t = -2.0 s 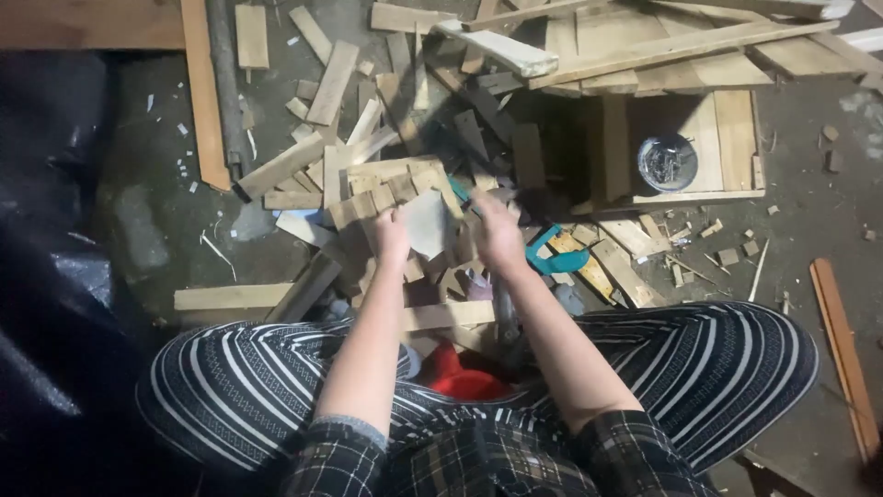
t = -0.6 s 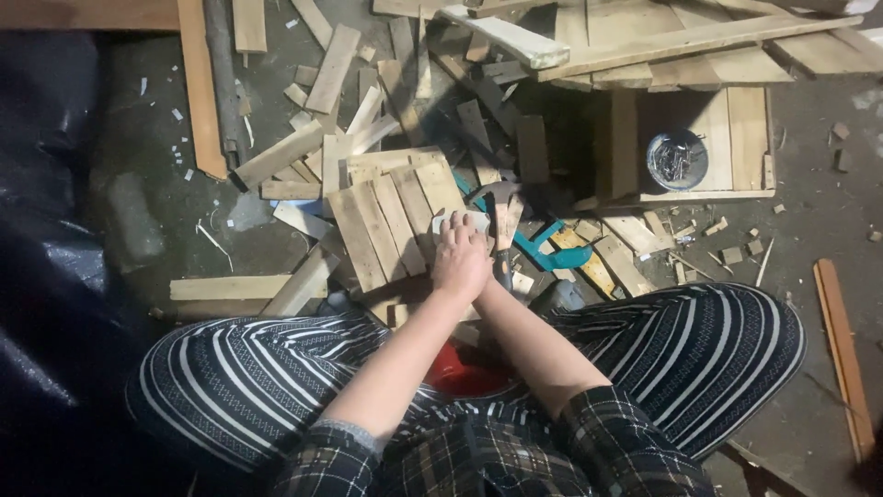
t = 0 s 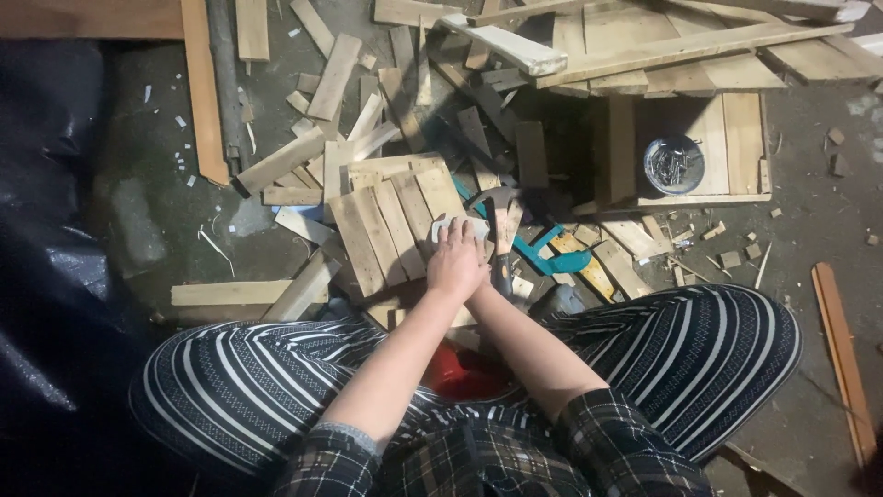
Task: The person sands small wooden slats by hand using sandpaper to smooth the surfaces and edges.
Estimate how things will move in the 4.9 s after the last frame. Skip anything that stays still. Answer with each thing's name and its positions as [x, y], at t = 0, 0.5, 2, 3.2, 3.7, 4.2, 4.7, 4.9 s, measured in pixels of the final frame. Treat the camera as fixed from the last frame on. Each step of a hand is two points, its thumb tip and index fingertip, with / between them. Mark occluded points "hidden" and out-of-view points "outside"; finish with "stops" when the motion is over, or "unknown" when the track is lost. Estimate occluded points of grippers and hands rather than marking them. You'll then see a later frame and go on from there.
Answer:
pale sandpaper sheet: [459, 231] [457, 231] [402, 249] [403, 214] [404, 222] [388, 209] [367, 213] [370, 264]
wooden slat panel: [397, 229] [397, 229] [379, 225] [381, 225] [380, 224] [372, 224] [368, 225] [361, 222]
left hand: [485, 269]/[467, 223] [484, 265]/[465, 223] [342, 216]/[321, 223] [365, 230]/[347, 200] [370, 228]/[346, 199] [361, 229]/[342, 198] [331, 188]/[338, 190] [322, 191]/[332, 192]
right hand: [507, 305]/[504, 267] [455, 276]/[450, 227] [417, 266]/[404, 237] [417, 233]/[405, 203] [423, 240]/[406, 209] [406, 231]/[380, 201] [374, 230]/[361, 204] [379, 280]/[360, 257]

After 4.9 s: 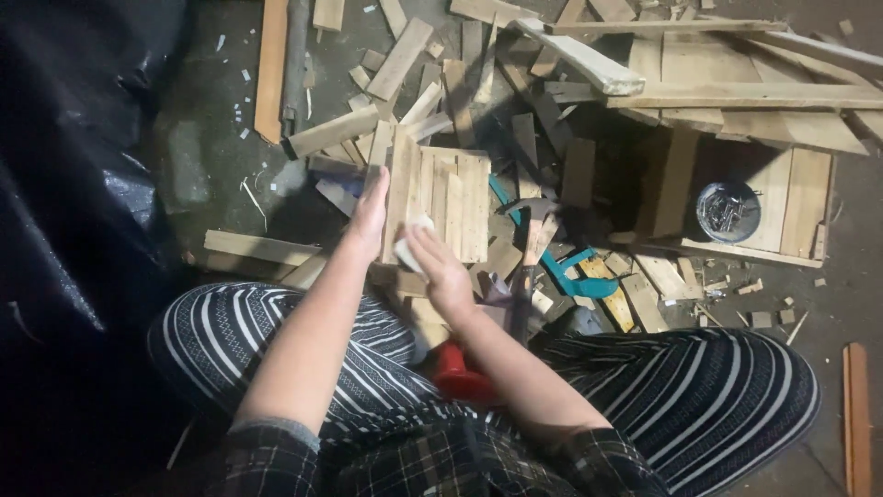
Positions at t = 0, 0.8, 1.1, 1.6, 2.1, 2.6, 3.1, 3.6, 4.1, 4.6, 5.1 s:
pale sandpaper sheet: [413, 244] [429, 227] [413, 233] [423, 232] [438, 240] [445, 235] [450, 233] [467, 235] [477, 237] [447, 230] [427, 219]
left hand: [385, 164]/[390, 168] [407, 165]/[398, 174] [399, 160]/[399, 169] [404, 164]/[400, 171] [397, 159]/[384, 175] [370, 157]/[361, 172] [373, 159]/[369, 175] [370, 162]/[369, 177] [370, 161]/[370, 177] [378, 157]/[366, 174] [415, 154]/[402, 160]
right hand: [417, 262]/[405, 236] [440, 252]/[425, 214] [419, 253]/[397, 222] [430, 262]/[411, 227] [443, 268]/[432, 237] [450, 258]/[433, 230] [454, 254]/[439, 229] [472, 252]/[456, 233] [486, 257]/[472, 238] [453, 255]/[444, 227] [436, 238]/[415, 210]

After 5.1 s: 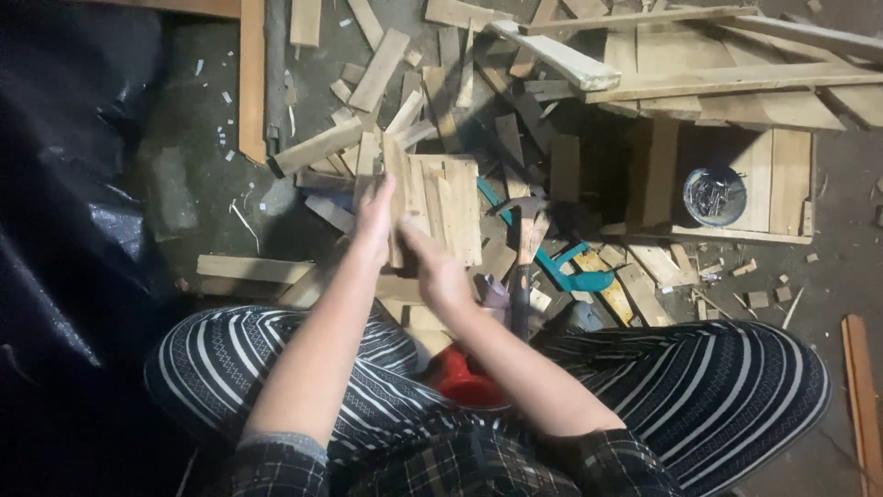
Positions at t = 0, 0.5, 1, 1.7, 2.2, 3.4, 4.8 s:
pale sandpaper sheet: [410, 229] [430, 217] [450, 214] [462, 213] [496, 187] [480, 187] [454, 204]
wooden slat panel: [411, 207] [414, 213] [427, 226] [429, 227] [439, 223] [435, 215] [446, 217]
left hand: [391, 167]/[380, 173] [391, 173]/[388, 177] [432, 224]/[398, 195] [416, 236]/[394, 194] [418, 238]/[405, 180] [408, 234]/[401, 183] [421, 230]/[414, 181]
right hand: [421, 247]/[397, 221] [443, 241]/[430, 205] [462, 235]/[450, 204] [475, 239]/[468, 216] [502, 217]/[497, 175] [485, 203]/[474, 170] [460, 222]/[443, 180]

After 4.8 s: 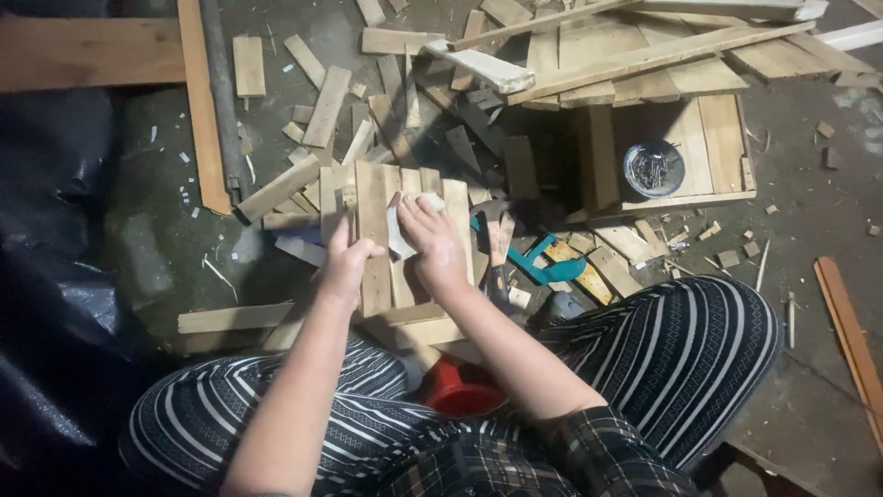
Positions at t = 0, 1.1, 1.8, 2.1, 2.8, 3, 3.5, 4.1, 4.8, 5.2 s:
pale sandpaper sheet: [411, 224] [392, 226] [370, 267] [378, 263] [379, 264] [384, 256] [415, 221] [396, 202] [422, 166] [438, 165]
wooden slat panel: [406, 237] [405, 245] [373, 221] [360, 220] [359, 206] [355, 186] [343, 162] [328, 151] [312, 211] [320, 220]
left hand: [383, 254]/[371, 208] [389, 245]/[378, 206] [336, 201]/[314, 192] [342, 206]/[325, 208] [351, 214]/[334, 215] [341, 212]/[327, 216] [324, 211]/[312, 199] [306, 219]/[303, 194] [285, 273]/[273, 243] [290, 280]/[275, 250]
right hand: [421, 240]/[396, 203] [377, 255]/[378, 222] [374, 272]/[348, 255] [383, 269]/[364, 249] [385, 268]/[361, 247] [382, 272]/[371, 245] [424, 232]/[394, 211] [413, 221]/[372, 192] [432, 185]/[407, 148] [443, 177]/[420, 147]

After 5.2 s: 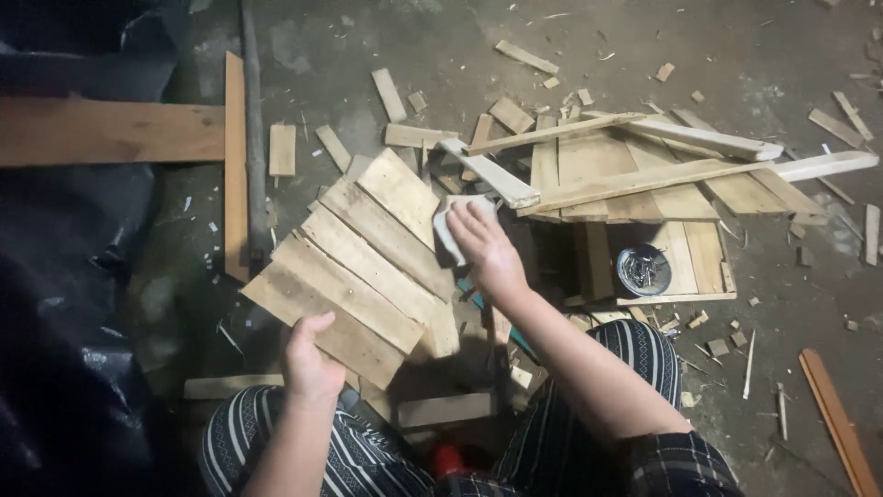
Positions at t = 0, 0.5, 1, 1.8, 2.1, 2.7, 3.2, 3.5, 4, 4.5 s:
pale sandpaper sheet: [461, 228] [464, 234] [434, 256] [415, 270] [410, 283] [428, 264] [407, 287] [432, 262] [410, 295] [421, 272]
wooden slat panel: [356, 268] [376, 284] [384, 294] [399, 298] [403, 299] [410, 306] [425, 311] [434, 312] [429, 306] [427, 311]
left hand: [325, 318]/[314, 292] [349, 313]/[336, 293] [359, 321]/[345, 303] [382, 318]/[363, 311] [388, 317]/[369, 314] [394, 324]/[376, 306] [395, 331]/[394, 298] [402, 336]/[401, 305] [383, 322]/[383, 292] [401, 329]/[396, 291]
right hand: [464, 238]/[447, 213] [463, 246]/[447, 220] [433, 272]/[412, 247] [410, 303]/[399, 264] [410, 313]/[393, 272] [425, 287]/[406, 254] [410, 326]/[387, 288] [422, 304]/[402, 271] [415, 347]/[382, 304] [422, 297]/[397, 273]

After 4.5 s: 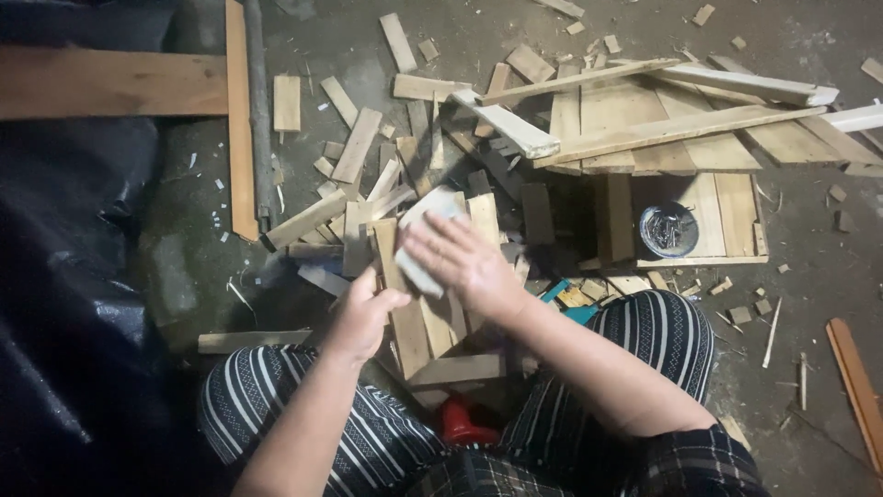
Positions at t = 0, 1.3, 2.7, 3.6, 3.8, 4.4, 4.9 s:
pale sandpaper sheet: [430, 240] [458, 217] [452, 235] [487, 201] [463, 222] [491, 199] [467, 220]
wooden slat panel: [436, 282] [416, 275] [398, 268] [392, 265] [386, 258] [407, 270] [389, 258]
left hand: [409, 300]/[404, 261] [379, 272]/[371, 252] [347, 268]/[339, 253] [336, 269]/[328, 250] [330, 269]/[322, 250] [356, 276]/[345, 251] [337, 268]/[330, 250]
right hand: [431, 267]/[405, 242] [446, 248]/[426, 220] [443, 274]/[425, 237] [486, 223]/[466, 189] [458, 247]/[436, 218] [490, 220]/[471, 185] [463, 245]/[440, 214]

